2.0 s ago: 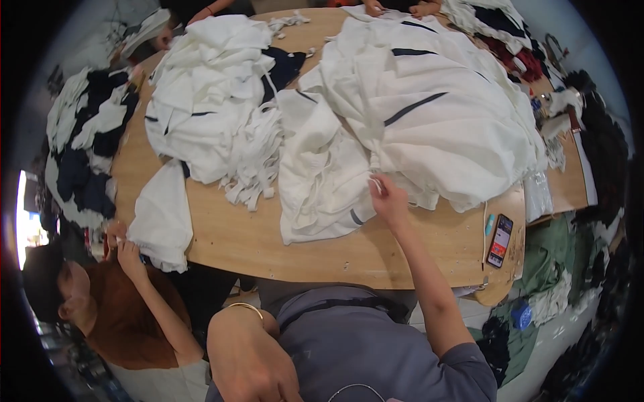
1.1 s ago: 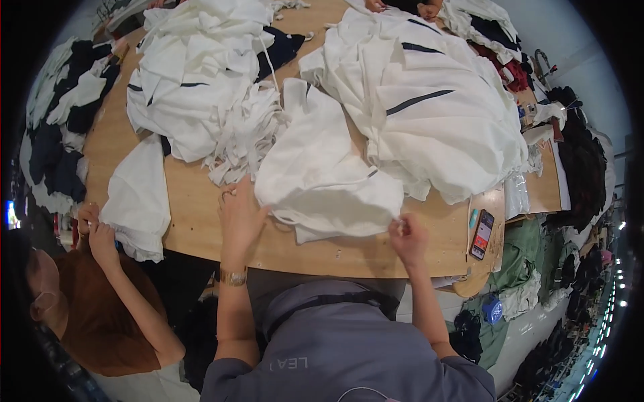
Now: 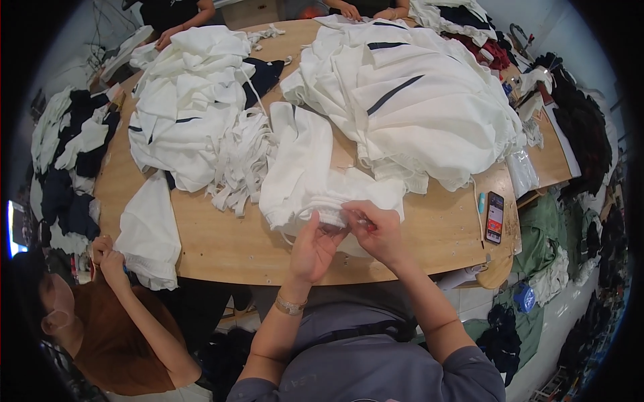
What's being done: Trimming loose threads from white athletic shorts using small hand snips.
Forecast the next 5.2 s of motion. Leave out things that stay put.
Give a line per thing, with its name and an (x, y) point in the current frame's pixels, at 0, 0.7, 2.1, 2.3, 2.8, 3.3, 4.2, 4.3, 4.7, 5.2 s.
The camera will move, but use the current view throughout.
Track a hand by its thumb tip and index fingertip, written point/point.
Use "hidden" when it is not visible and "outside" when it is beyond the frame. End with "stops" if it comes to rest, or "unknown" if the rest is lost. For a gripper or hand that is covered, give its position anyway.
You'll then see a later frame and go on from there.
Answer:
red-handled thread snips: (364, 223) (371, 232) (368, 228) (366, 224) (384, 230) (364, 299) (367, 243) (362, 244) (378, 236) (370, 242)
left hand: (314, 212)/(335, 202) (330, 219)/(342, 218) (335, 215)/(336, 200) (335, 217)/(337, 202) (332, 219)/(337, 204) (325, 212)/(330, 197) (339, 220)/(339, 206) stops
right hand: (347, 215)/(349, 199) (355, 228)/(351, 218) (358, 235)/(372, 222) (358, 235)/(372, 222) (364, 225)/(371, 211) (345, 279)/(345, 276) (363, 233)/(362, 213) (365, 232)/(360, 214) (371, 220)/(373, 211) (365, 231)/(364, 212)

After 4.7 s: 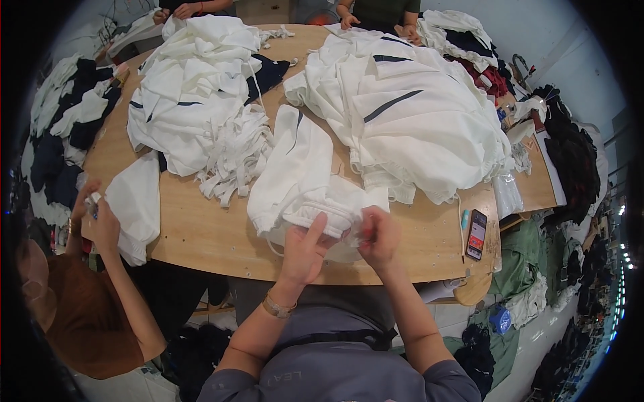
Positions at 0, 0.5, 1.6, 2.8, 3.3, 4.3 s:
red-handled thread snips: (363, 237) (355, 242) (356, 229) (379, 262) (353, 242) (350, 238)
right hand: (358, 220)/(361, 211) (351, 232)/(352, 211) (346, 228)/(359, 230) (362, 246)/(367, 241) (341, 241)/(355, 239) (343, 243)/(357, 239)

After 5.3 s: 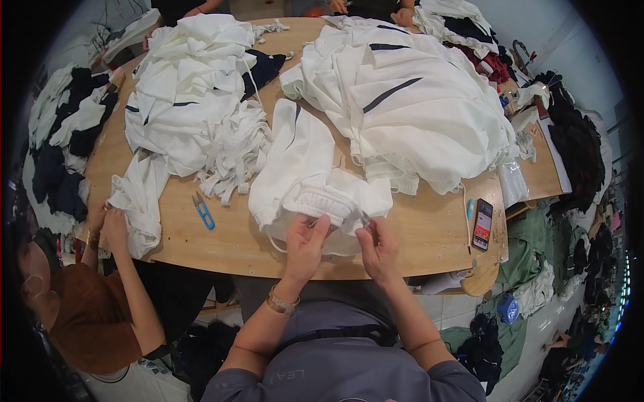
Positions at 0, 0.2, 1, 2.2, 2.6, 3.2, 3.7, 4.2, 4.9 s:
white athletic shorts with navy stripe: (311, 183) (311, 183) (313, 181) (317, 190) (334, 217) (331, 214) (321, 206) stops
red-handled thread snips: (368, 225) (358, 233) (362, 222) (407, 208) (406, 193) (397, 200) (383, 210) (367, 240) (357, 232)
left hand: (326, 218)/(329, 202) (322, 217)/(327, 202) (298, 211)/(326, 196) (328, 227)/(318, 206) (320, 195)/(316, 212) (336, 213)/(337, 213) (308, 207)/(329, 205) (319, 213)/(327, 198) (320, 213)/(324, 197)
right hand: (352, 231)/(363, 230) (346, 235)/(358, 232) (340, 223)/(360, 212) (381, 208)/(395, 203) (384, 217)/(400, 211) (377, 215)/(389, 215) (367, 209)/(379, 211) (346, 236)/(360, 236) (340, 225)/(353, 224)

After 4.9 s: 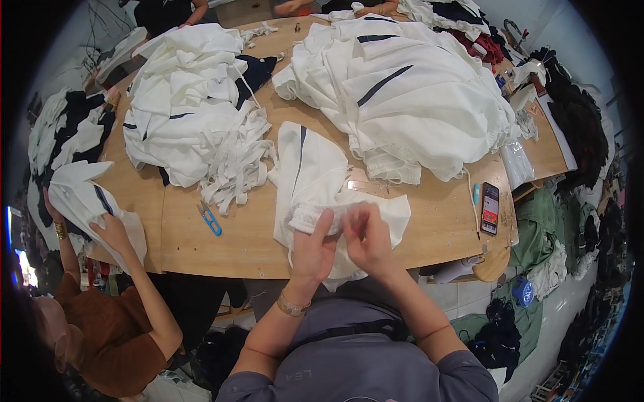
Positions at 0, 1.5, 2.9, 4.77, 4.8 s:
red-handled thread snips: (360, 227) (361, 216) (370, 214) (391, 210) (394, 212)
right hand: (343, 221)/(355, 219) (357, 229)/(374, 222) (355, 216)/(358, 214) (376, 219)/(371, 228) (385, 218)/(377, 229)

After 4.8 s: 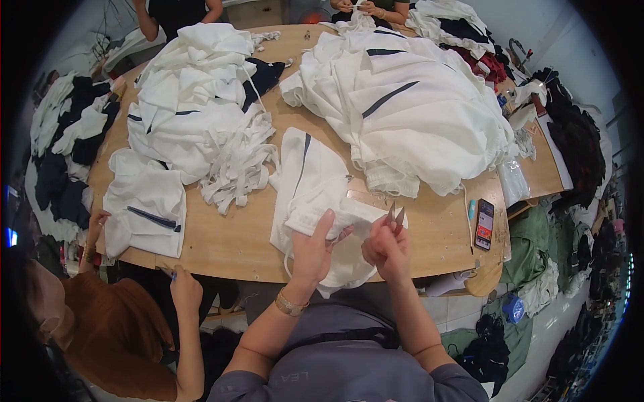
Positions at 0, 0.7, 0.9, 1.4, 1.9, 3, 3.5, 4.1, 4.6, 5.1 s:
red-handled thread snips: (393, 222) (363, 225) (362, 225) (360, 222) (369, 234) (376, 224) (360, 257) (362, 226) (363, 229) (370, 215)
right hand: (384, 228)/(376, 238) (352, 232)/(373, 231) (352, 232)/(373, 231) (344, 225)/(354, 220) (355, 240)/(368, 237) (354, 233)/(370, 224) (349, 260)/(354, 253) (354, 234)/(369, 231) (355, 235)/(371, 230) (356, 212)/(364, 222)

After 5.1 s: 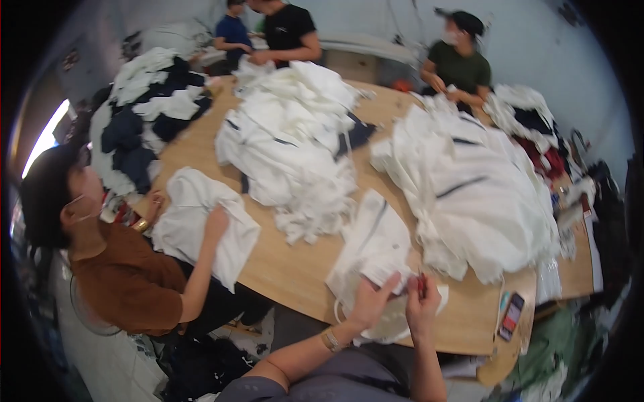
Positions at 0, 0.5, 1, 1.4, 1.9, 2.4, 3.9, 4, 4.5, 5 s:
red-handled thread snips: (421, 284) (425, 297) (430, 269) (417, 287) (414, 291) (430, 290) (410, 287) (410, 286) (418, 284) (411, 294)
left hand: (395, 275)/(394, 263) (392, 264)/(390, 251) (388, 272)/(400, 267) (384, 264)/(393, 262) (389, 266)/(394, 261) (390, 268)/(392, 260) (390, 273)/(387, 261) stops
right hand: (410, 279)/(414, 289) (414, 289)/(416, 297) (415, 267)/(412, 270) (412, 291)/(423, 285) (403, 294)/(417, 289) (415, 286)/(424, 279) (401, 289)/(415, 289) (401, 289)/(415, 288) (411, 278)/(413, 276) (400, 293)/(408, 276)

